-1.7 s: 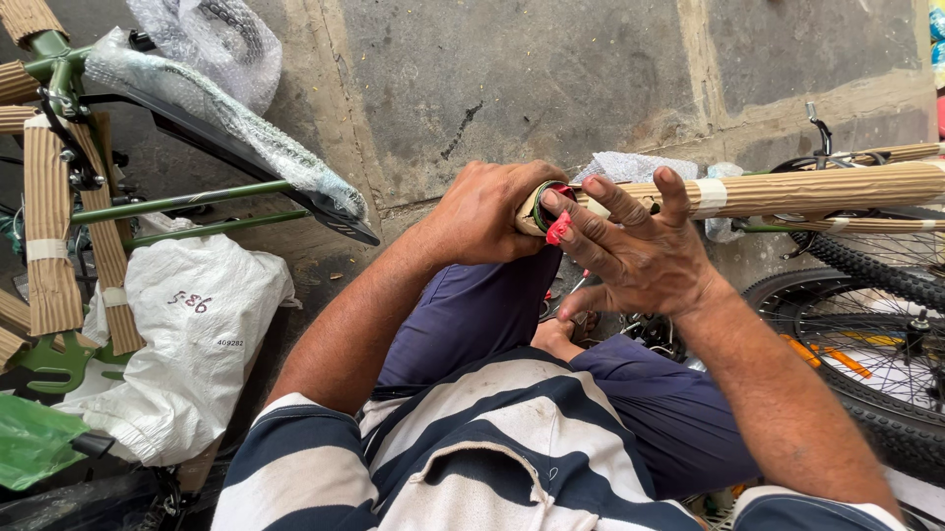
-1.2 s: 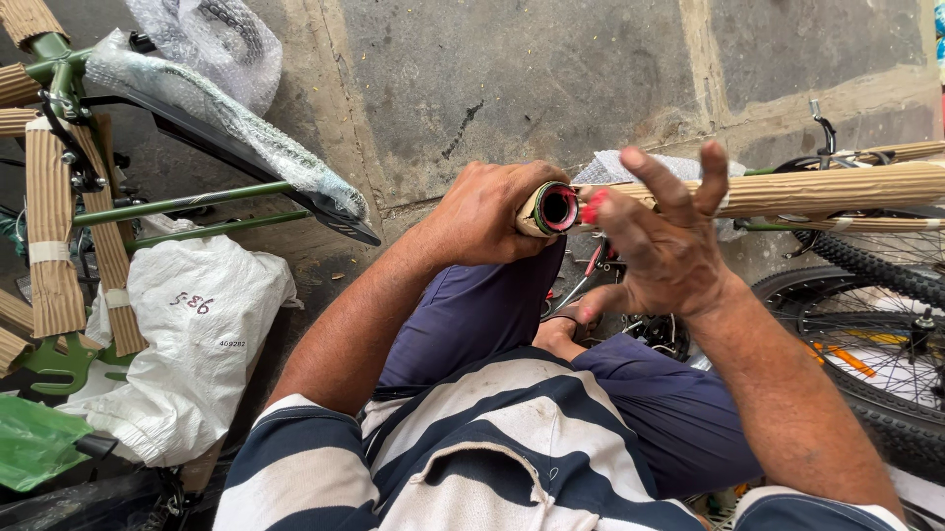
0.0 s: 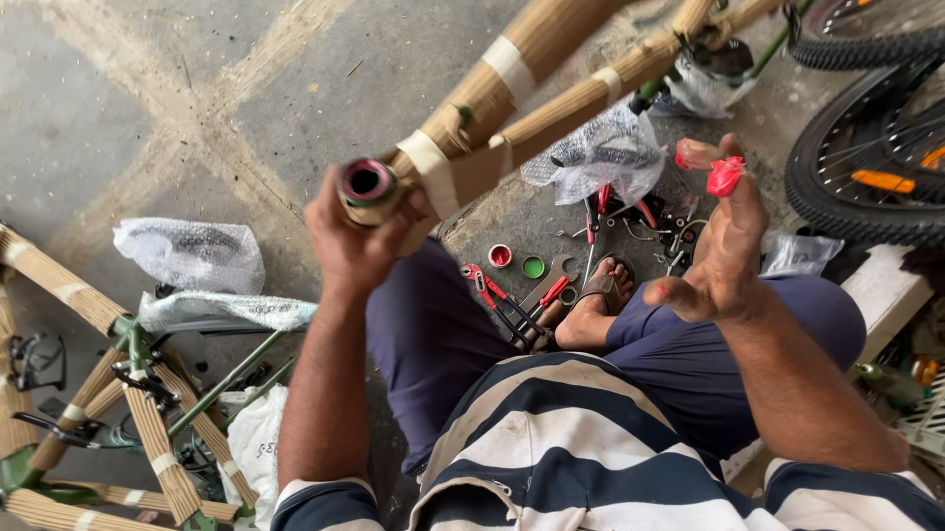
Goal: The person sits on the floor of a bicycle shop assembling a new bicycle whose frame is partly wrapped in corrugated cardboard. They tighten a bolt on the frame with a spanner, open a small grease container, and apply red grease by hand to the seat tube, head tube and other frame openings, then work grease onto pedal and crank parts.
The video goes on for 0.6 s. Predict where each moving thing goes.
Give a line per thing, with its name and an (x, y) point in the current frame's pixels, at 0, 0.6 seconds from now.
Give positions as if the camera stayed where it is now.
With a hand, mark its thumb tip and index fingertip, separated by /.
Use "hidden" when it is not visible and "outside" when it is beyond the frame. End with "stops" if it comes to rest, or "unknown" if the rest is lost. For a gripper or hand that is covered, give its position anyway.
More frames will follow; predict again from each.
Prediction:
cardboard-wrapped green bicycle frame: (524, 56) (418, 34)
left hand: (420, 196)/(383, 168) (357, 163)/(342, 157)
right hand: (648, 293)/(738, 163) (635, 257)/(680, 147)

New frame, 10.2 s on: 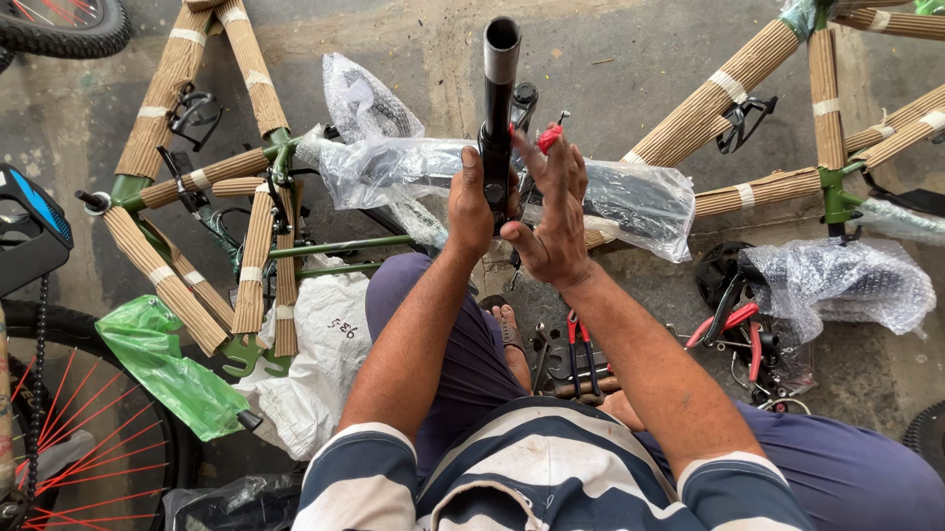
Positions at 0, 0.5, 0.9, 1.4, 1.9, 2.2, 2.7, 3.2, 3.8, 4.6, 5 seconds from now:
black suspension fork with plastic-wrapped mudguard: (499, 177) (502, 176) (499, 177) (513, 181) (521, 173) (514, 169) (518, 173) (519, 170) (528, 165) (540, 157) (539, 155)
left hand: (460, 152)/(511, 181) (468, 152)/(516, 186) (465, 151)/(513, 184) (546, 1)/(516, 17) (554, 64)/outside (556, 80)/(533, 10) (563, 79)/(537, 15) (570, 76)/outside (589, 57)/outside (602, 48)/(583, 1) (610, 39)/(589, 26)
right hand: (511, 235)/(557, 139) (537, 183)/(557, 88) (543, 214)/(562, 115) (682, 371)/(719, 234) (578, 239)/(618, 133) (530, 213)/(565, 113) (512, 221)/(552, 130) (508, 198)/(540, 127) (509, 225)/(574, 134) (530, 210)/(615, 110) (509, 236)/(596, 132)

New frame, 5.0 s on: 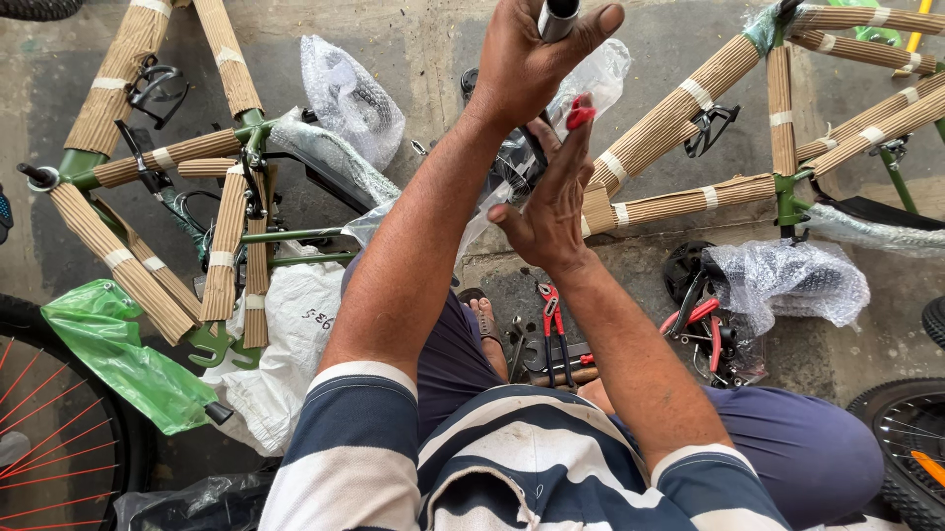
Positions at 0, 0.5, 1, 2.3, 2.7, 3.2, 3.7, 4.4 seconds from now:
black suspension fork with plastic-wrapped mudguard: (532, 140) (496, 119) (494, 137) (499, 152) (500, 155) (509, 138) (507, 149) (500, 150)
left hand: (606, 29)/(584, 18) outside (566, 64)/outside (580, 75)/outside (578, 70)/outside (538, 58)/(527, 6) (529, 88)/(517, 23) (536, 75)/(517, 19)
right hand: (502, 217)/(589, 119) (597, 234)/(683, 146) (501, 189)/(590, 97) (503, 215)/(565, 134) (491, 224)/(545, 147) (531, 198)/(600, 112) (494, 191)/(541, 106) (492, 199)/(535, 121)

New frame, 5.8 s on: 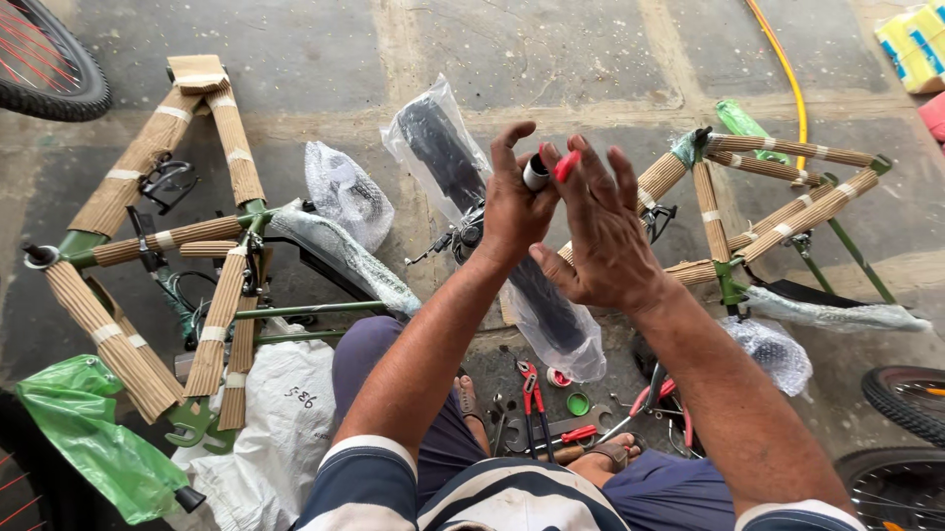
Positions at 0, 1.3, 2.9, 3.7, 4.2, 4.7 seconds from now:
black suspension fork with plastic-wrapped mudguard: (480, 229) (505, 227) (517, 238) hidden hidden (346, 240)
left hand: (564, 170)/(525, 125) (600, 164)/(550, 119) (619, 176)/(573, 124) unknown
right hand: (532, 245)/(563, 155) (578, 223)/(610, 144) (598, 259)/(573, 235) (638, 310)/(684, 258) (664, 380)/(709, 345) (651, 374)/(700, 338)

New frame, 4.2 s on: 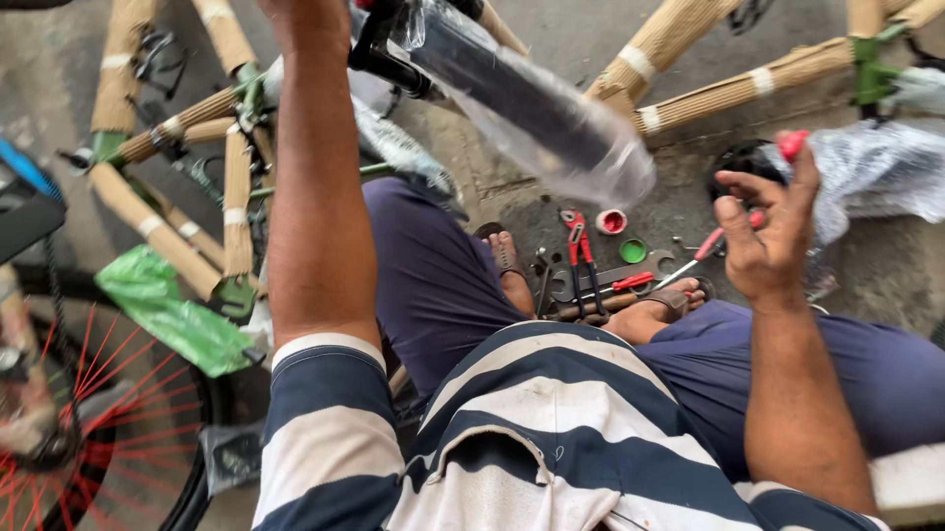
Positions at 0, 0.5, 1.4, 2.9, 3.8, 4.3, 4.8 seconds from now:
black suspension fork with plastic-wrapped mudguard: hidden (329, 79) (343, 103) (361, 97) stops
right hand: (725, 203)/(800, 147) (707, 196)/(785, 139) (710, 204)/(800, 144) (794, 285)/(870, 276) (854, 322)/outside (771, 273)/(842, 246) (930, 334)/outside

